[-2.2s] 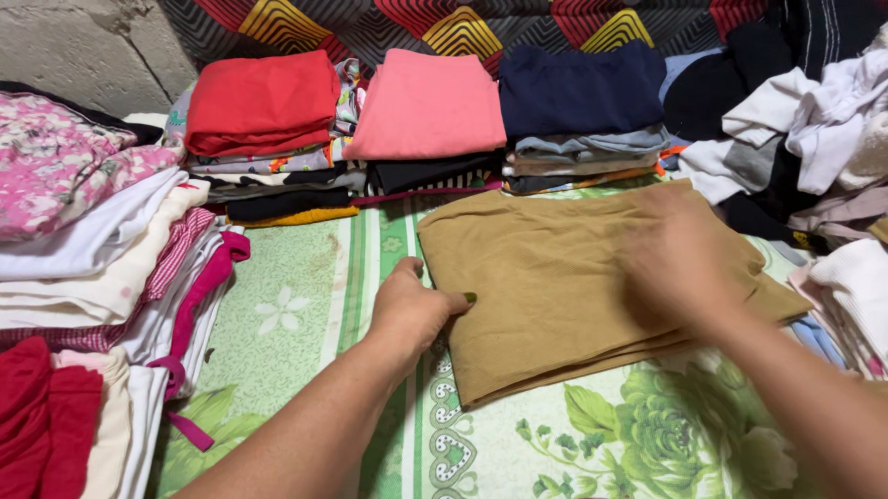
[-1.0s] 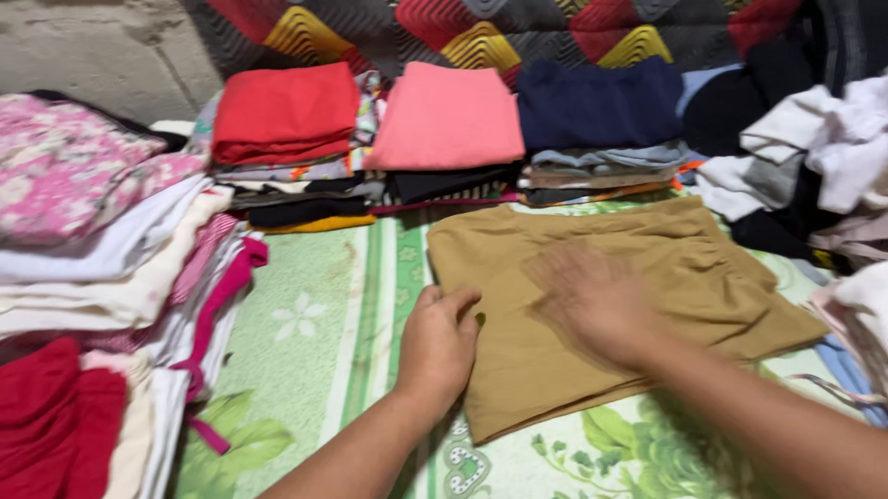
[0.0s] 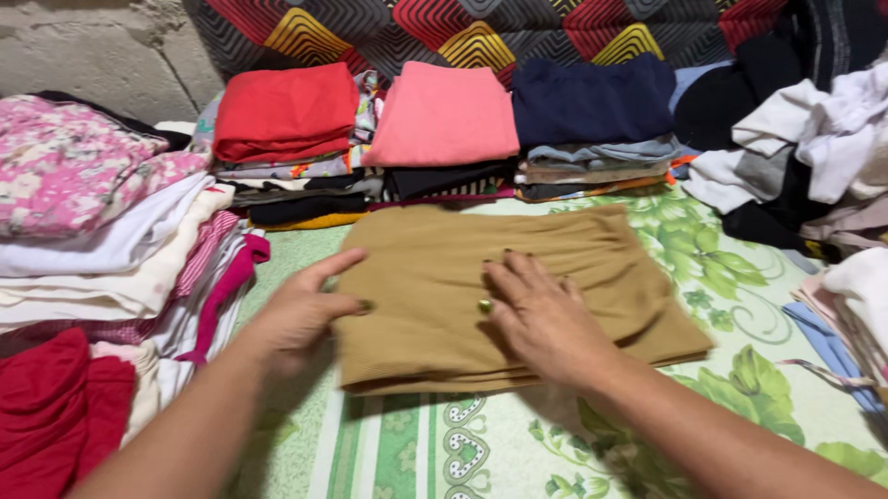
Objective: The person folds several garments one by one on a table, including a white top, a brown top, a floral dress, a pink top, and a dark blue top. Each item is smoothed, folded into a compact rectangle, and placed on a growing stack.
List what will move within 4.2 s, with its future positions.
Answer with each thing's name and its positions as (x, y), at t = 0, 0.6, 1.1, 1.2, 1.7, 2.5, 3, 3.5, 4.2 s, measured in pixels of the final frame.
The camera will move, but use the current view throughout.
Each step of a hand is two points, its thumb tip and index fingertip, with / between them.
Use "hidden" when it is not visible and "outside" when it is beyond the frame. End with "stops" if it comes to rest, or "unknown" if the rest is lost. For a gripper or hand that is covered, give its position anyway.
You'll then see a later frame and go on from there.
tan brown garment: (499, 298) (585, 314) (572, 291) (571, 290) (582, 279) (561, 295) (554, 292) (516, 265) (571, 132)
left hand: (369, 311)/(372, 251) (629, 248)/(625, 184) (529, 279)/(486, 231) (531, 286)/(486, 239) (537, 317)/(489, 283) (508, 235)/(482, 229) (464, 304)/(463, 309) (452, 210)/(435, 178) (488, 255)/(471, 205)
right hand: (502, 308)/(502, 269) (645, 232)/(623, 220) (595, 250)/(600, 214) (592, 252)/(584, 210) (580, 207)/(573, 186) (638, 337)/(676, 311) (660, 249)/(700, 212) (574, 253)/(609, 179) (543, 251)/(538, 224)

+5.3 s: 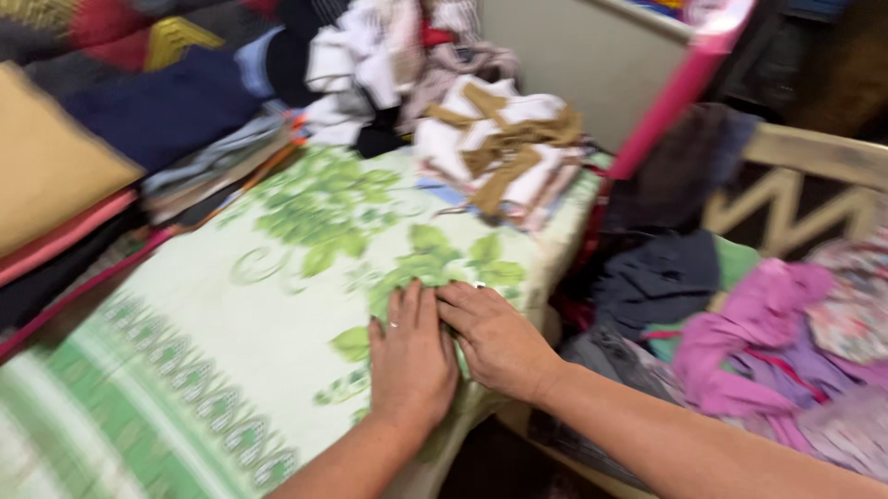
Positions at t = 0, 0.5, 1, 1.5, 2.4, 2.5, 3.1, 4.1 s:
white floral dress: (849, 302) (849, 302) outside outside (767, 183) (610, 221) (344, 297) (153, 415)
bright pink top: (742, 333) (742, 333) (715, 276) (760, 291) (612, 145) (495, 99) (57, 356) (57, 356)
left hand: (446, 330)/(431, 286) (720, 342)/(733, 321) (687, 306)/(688, 301) (804, 235)/(801, 234) outside outside (183, 332)/(177, 332) outside
right hand: (466, 335)/(439, 300) (813, 284)/(802, 257) outside outside outside outside (347, 269)/(333, 239) (140, 362)/(125, 317)

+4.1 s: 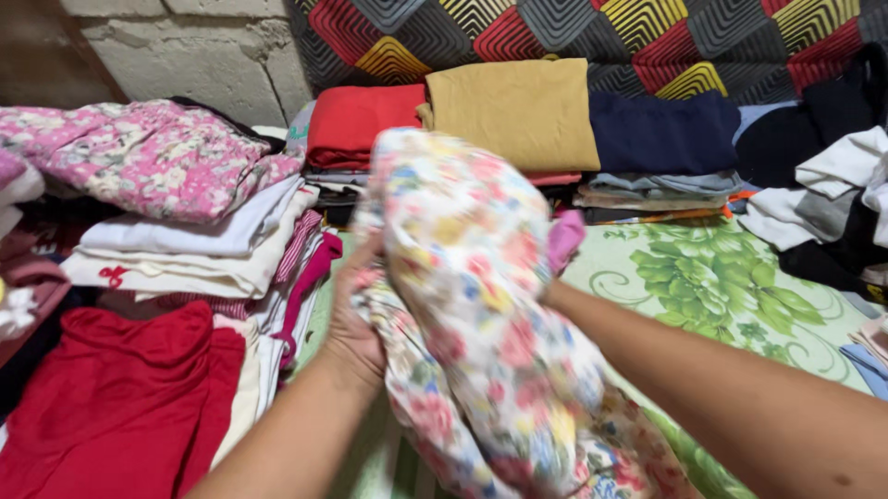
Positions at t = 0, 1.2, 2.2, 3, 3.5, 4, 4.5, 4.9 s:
white floral dress: (486, 326) (529, 309) (696, 200) (590, 328) (593, 344) (596, 371) (630, 344) (625, 314)
bright pink top: (563, 238) (837, 116) hidden (775, 162) stops
left hand: (389, 221)/(439, 208) (399, 228)/(425, 234) (403, 20)/(387, 11) (373, 336)/(369, 326) (397, 311)/(405, 298) (401, 343)/(412, 309) (379, 328)/(389, 289) (350, 250)/(352, 254)
right hand: (499, 284)/(510, 247) (753, 220)/(754, 202) (821, 302)/(824, 301) (734, 429)/(726, 424) (722, 325)/(712, 305) (631, 297)/(617, 285) (732, 217)/(729, 220) (801, 208)/(816, 206)

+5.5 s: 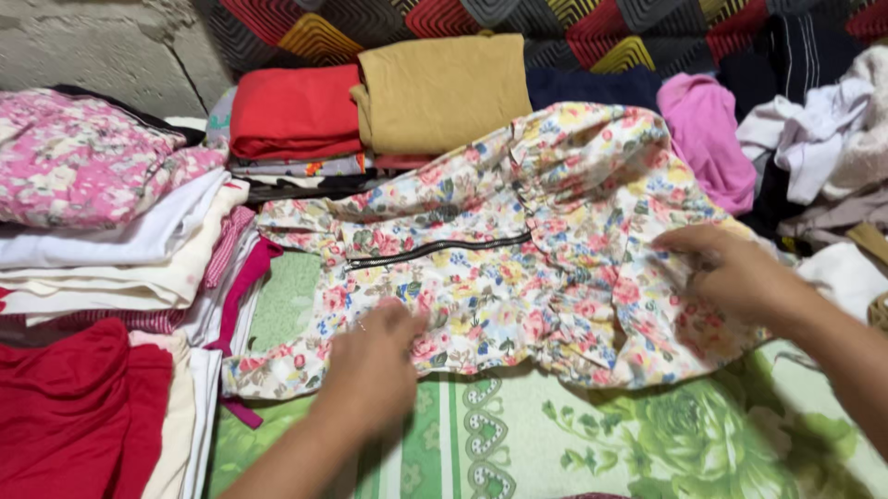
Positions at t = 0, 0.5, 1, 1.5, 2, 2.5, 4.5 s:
white floral dress: (527, 256) (524, 251) (534, 258) (524, 260) (519, 299) (497, 291) (546, 296)
left hand: (403, 348)/(415, 303) (352, 350)/(380, 325) (292, 343)/(308, 339) (294, 326)/(281, 312) (278, 322)/(273, 305) (479, 330)/(471, 284) (471, 335)/(462, 289)
right hand: (686, 288)/(654, 247) (775, 360)/(773, 337) (802, 289)/(799, 271) (741, 302)/(754, 299) (787, 309)/(785, 311) (639, 289)/(640, 255) (863, 273)/(881, 231)

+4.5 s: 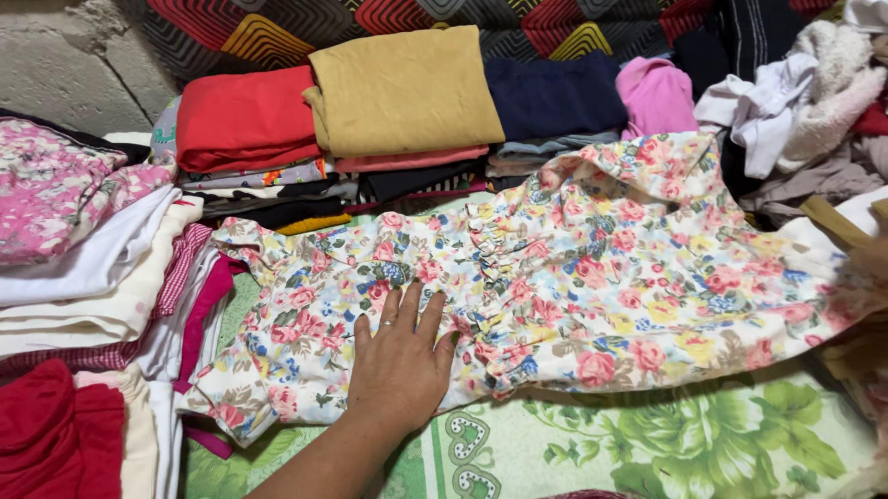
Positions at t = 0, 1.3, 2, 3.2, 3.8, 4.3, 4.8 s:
white floral dress: (520, 291) (513, 297) (504, 288) (505, 284) (499, 310) (499, 308) (475, 307)
left hand: (447, 339)/(435, 291) (392, 315)/(384, 310) (326, 343)/(322, 308) (322, 371)/(371, 320) (388, 338)/(390, 314) (561, 369)/(557, 315) (535, 354)/(535, 308)
right hand: (820, 243)/(834, 202) (616, 266)/(627, 272) (694, 286)/(697, 270) (761, 375)/(720, 313) (694, 355)/(692, 346) (686, 299)/(694, 262) (665, 280)/(676, 248)

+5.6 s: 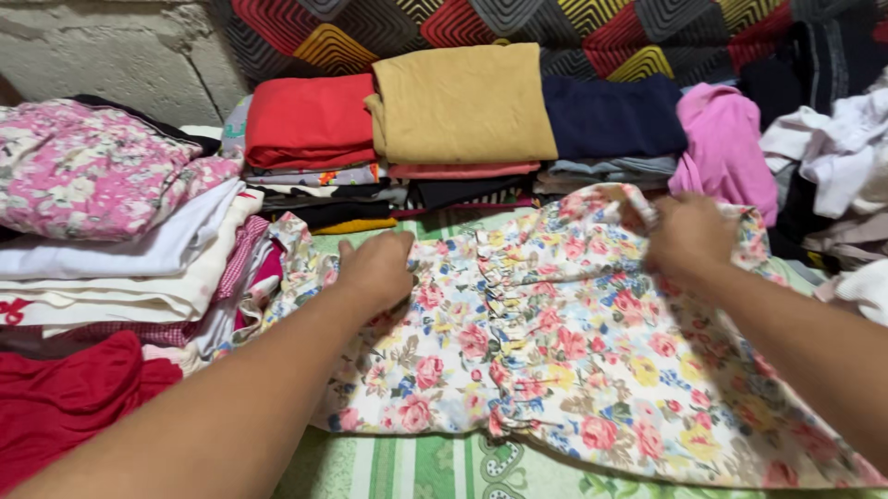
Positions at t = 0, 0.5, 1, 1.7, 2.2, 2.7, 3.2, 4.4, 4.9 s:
white floral dress: (534, 340) (528, 343) (535, 358) (529, 356) (524, 356) (543, 329) (597, 323) (566, 325) (488, 310)
left hand: (397, 273)/(405, 254) (372, 330)/(387, 301) (401, 349)/(408, 338) (526, 314)/(508, 293) (523, 308)/(497, 299) (553, 286)/(532, 271) (431, 334)/(433, 298) (313, 353)/(313, 363) (214, 220)/(240, 222)
right hand: (661, 237)/(670, 210) (783, 368)/(764, 346) (869, 454)/(840, 426) (775, 313)/(792, 289) (755, 285)/(778, 268) (815, 222)/(842, 219) (671, 285)/(671, 240) (603, 327)/(586, 287) (521, 361)/(522, 299)

